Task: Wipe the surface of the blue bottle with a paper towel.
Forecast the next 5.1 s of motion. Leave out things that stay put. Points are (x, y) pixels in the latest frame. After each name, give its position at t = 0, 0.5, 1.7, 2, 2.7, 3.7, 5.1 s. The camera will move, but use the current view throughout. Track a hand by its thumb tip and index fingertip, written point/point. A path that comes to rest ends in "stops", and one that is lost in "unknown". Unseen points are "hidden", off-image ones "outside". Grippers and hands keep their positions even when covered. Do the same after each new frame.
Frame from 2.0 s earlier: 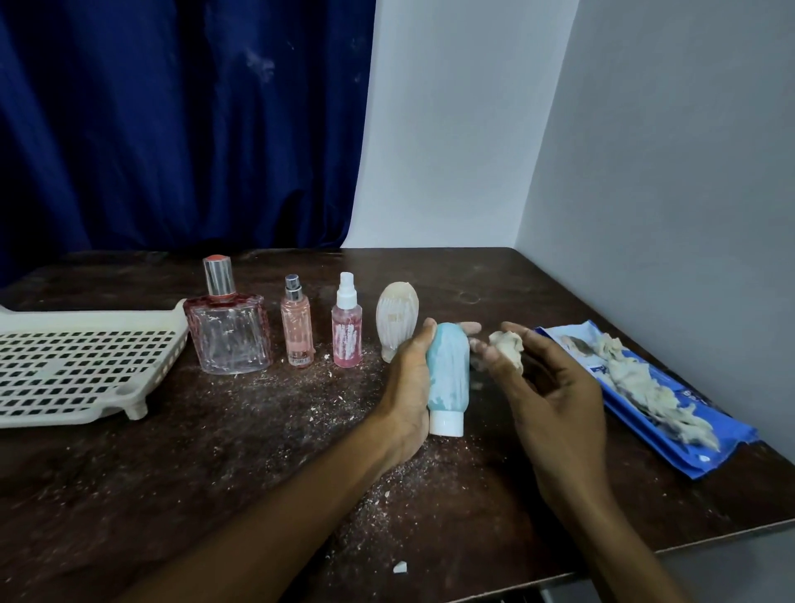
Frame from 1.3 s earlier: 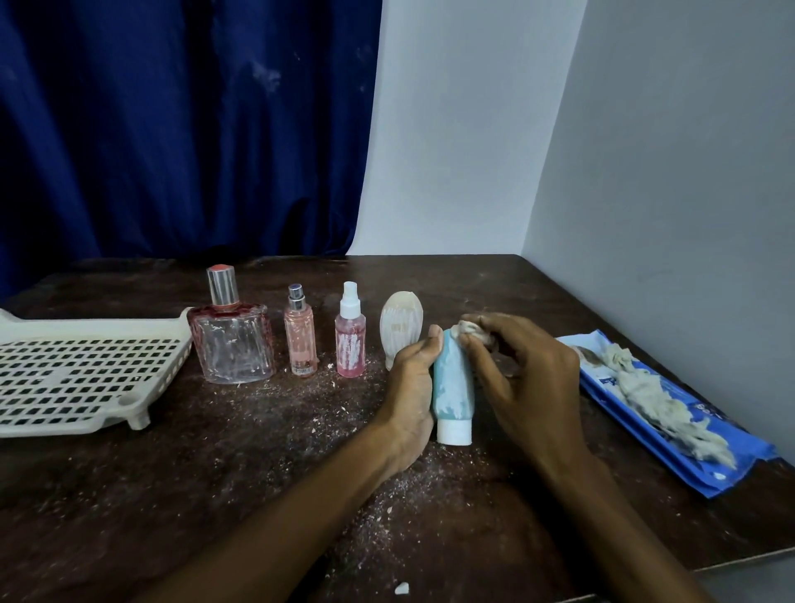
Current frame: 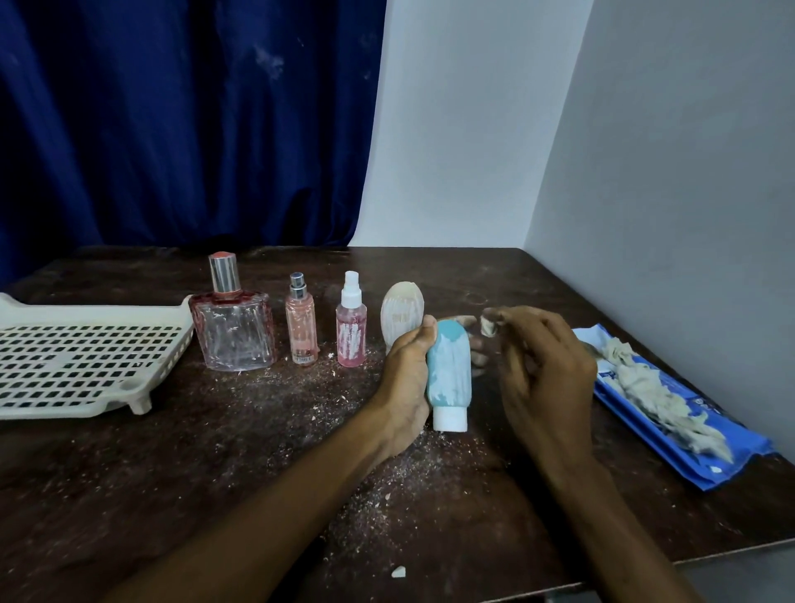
crumpled white paper towel: (489, 326) (476, 329) (479, 332) (527, 319) (491, 383) (470, 382) (465, 394)
left hand: (432, 317)/(461, 327) (436, 317)/(463, 327) (440, 317)/(474, 322) (431, 313)/(468, 310) (427, 311)/(464, 305) stops
right hand: (516, 334)/(497, 306) (485, 338)/(487, 315) (492, 337)/(488, 317) (529, 316)/(530, 294) (486, 384)/(480, 369) (479, 394)/(470, 360) (470, 407)/(469, 384)

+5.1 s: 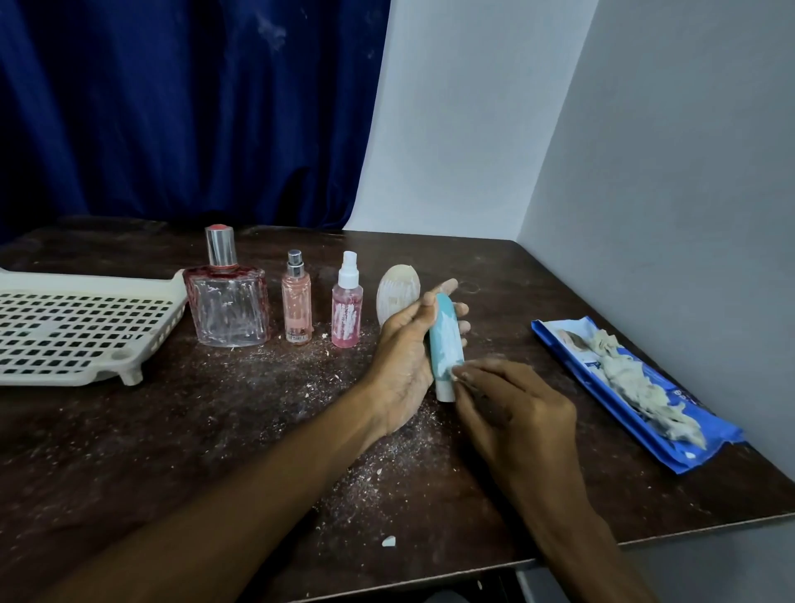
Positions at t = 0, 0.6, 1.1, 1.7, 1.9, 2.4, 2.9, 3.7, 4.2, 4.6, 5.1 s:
crumpled white paper towel: (457, 375) (458, 376) (457, 369) (457, 367) (462, 367) (456, 363) (458, 370) (457, 363) (464, 360) (462, 366) (467, 352)
left hand: (434, 297)/(461, 285) (444, 299)/(462, 283) (444, 298)/(465, 282) (444, 297)/(464, 281) (446, 298)/(467, 281) (440, 297)/(464, 281) (443, 301)/(466, 284) (447, 302)/(470, 283) (453, 303)/(472, 283) (452, 304)/(473, 285) (459, 306)/(476, 284)
right hand: (461, 389)/(461, 366) (458, 386)/(461, 365) (456, 382)/(458, 359) (461, 379)/(460, 356) (464, 379)/(466, 357) (459, 378)/(458, 353) (460, 382)/(461, 358) (461, 376)/(462, 350) (469, 376)/(470, 351) (465, 380)/(469, 353) (471, 369)/(477, 339)

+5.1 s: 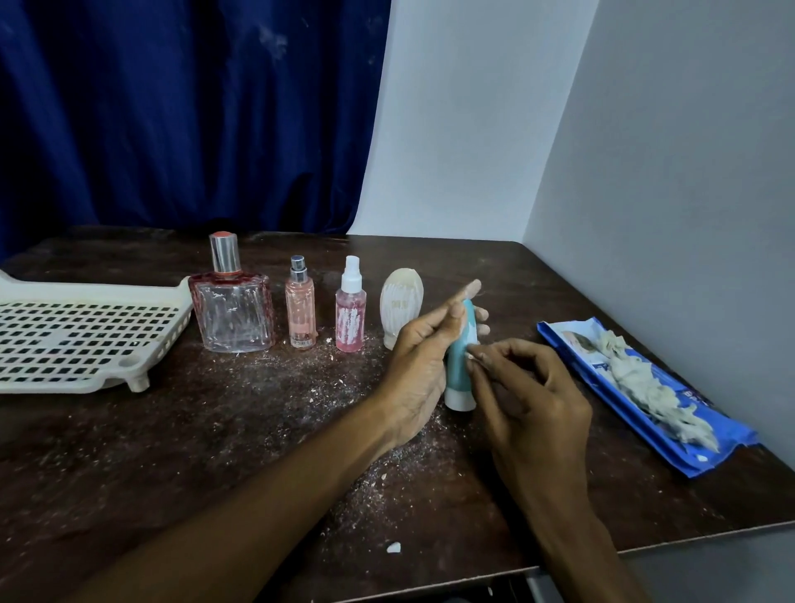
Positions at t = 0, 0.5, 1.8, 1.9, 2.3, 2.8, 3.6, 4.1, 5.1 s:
crumpled white paper towel: (472, 356) (476, 364) (500, 369) (495, 374) (489, 381) (489, 383) (481, 382) (484, 379) (485, 375)
left hand: (463, 310)/(480, 287) (469, 313)/(487, 291) (432, 300)/(463, 288) (431, 302)/(464, 291) (429, 301)/(466, 297) (430, 302)/(467, 299) (430, 300)/(465, 297) (435, 303)/(467, 297) (438, 300)/(471, 296)
right hand: (476, 373)/(482, 343) (481, 373)/(486, 346) (495, 369)/(494, 351) (487, 376)/(486, 357) (480, 385)/(482, 368) (479, 387)/(481, 373) (472, 386)/(470, 365) (476, 384)/(481, 366) (479, 379)/(480, 363)

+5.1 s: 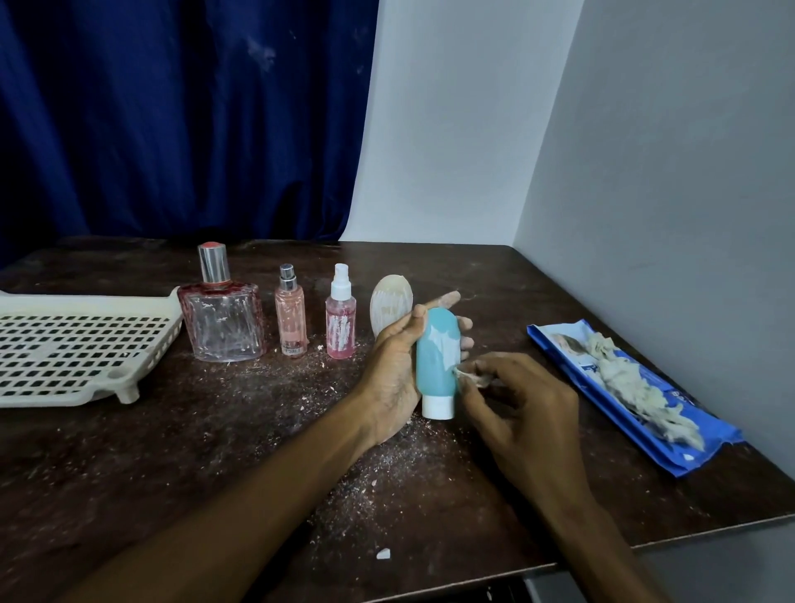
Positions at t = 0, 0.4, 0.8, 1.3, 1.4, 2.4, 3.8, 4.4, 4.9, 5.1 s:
crumpled white paper towel: (472, 378) (471, 373) (475, 361) (475, 369) (478, 359) (480, 355) (469, 371) (474, 360) stops
left hand: (426, 305)/(458, 300) (424, 305)/(460, 304) (429, 306)/(466, 305) (432, 309)/(466, 306) (434, 309)/(469, 306) (441, 309)/(473, 305) (438, 309)/(467, 302) (443, 310)/(472, 301) stops
right hand: (466, 382)/(467, 367) (469, 380)/(466, 359) (474, 372)/(473, 348) (474, 375)/(473, 355) (477, 369)/(477, 346) (478, 365)/(478, 340) (469, 383)/(468, 357) (475, 371)/(474, 345) stops

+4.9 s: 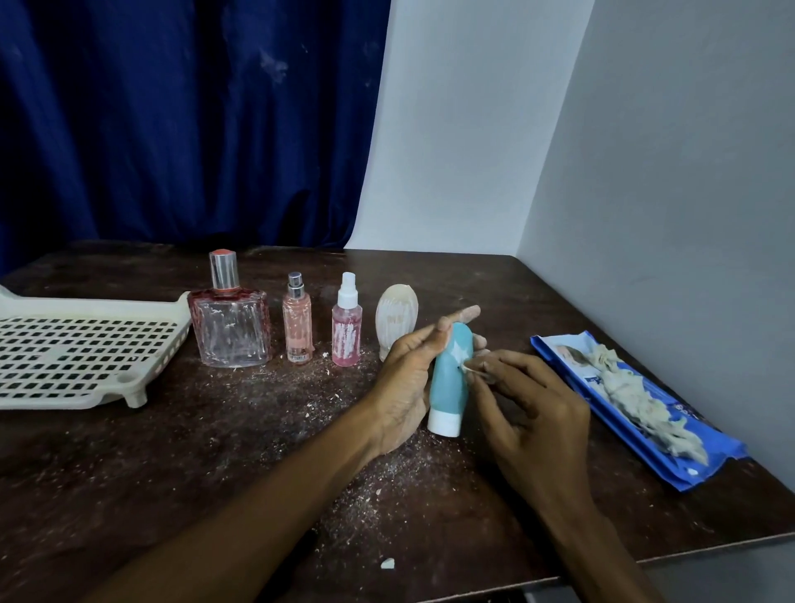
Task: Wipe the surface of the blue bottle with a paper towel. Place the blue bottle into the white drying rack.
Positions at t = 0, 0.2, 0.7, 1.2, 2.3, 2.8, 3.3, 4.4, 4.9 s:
blue squeeze bottle with white cap: (451, 379) (453, 379) (454, 379) (455, 381) (453, 381) (459, 383) (448, 368) (431, 350) outside
crumpled white paper towel: (476, 372) (479, 377) (478, 359) (477, 366) (461, 363) (475, 343) (465, 410) (490, 356) (476, 359)
left hand: (451, 320)/(479, 312) (452, 322)/(481, 313) (459, 323)/(486, 314) (458, 322)/(485, 313) (460, 323)/(489, 310) (468, 329)/(495, 317) (450, 317)/(473, 301) (446, 367)/(403, 244) (58, 267)/outside
right hand: (478, 382)/(477, 356) (481, 382)/(480, 358) (485, 374)/(486, 346) (483, 381)/(483, 352) (475, 376)/(475, 352) (493, 363)/(491, 337) (477, 415)/(466, 400) (494, 349)/(499, 338) (476, 353)/(477, 348)

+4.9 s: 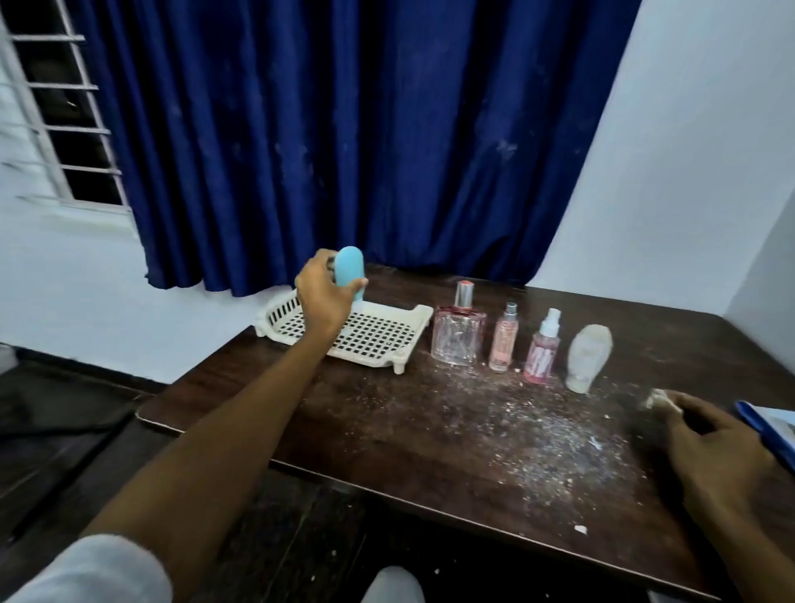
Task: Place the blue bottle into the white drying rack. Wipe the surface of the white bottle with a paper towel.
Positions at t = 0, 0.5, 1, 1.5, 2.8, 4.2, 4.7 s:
blue squeeze bottle with white cap: (350, 274) (290, 288) (289, 288) hidden (318, 295) hidden hidden
crumpled white paper towel: (660, 400) (645, 399) (642, 398) (630, 394) (662, 400) (693, 397) (665, 353)
white squeeze bottle: (588, 358) (588, 358) (588, 358) (588, 358) (588, 359) (617, 363) (614, 364)
left hand: (368, 280)/(340, 265) (307, 292)/(280, 279) (303, 293)/(277, 277) (312, 257)/(286, 244) (605, 334)/(597, 324) (606, 326)/(638, 334) (606, 327)/(635, 333)
right hand: (660, 394)/(661, 392) (649, 391)/(657, 390) (640, 393)/(651, 389) (631, 389)/(633, 382) (661, 395)/(663, 388) (700, 394)/(702, 378) (664, 354)/(661, 343)

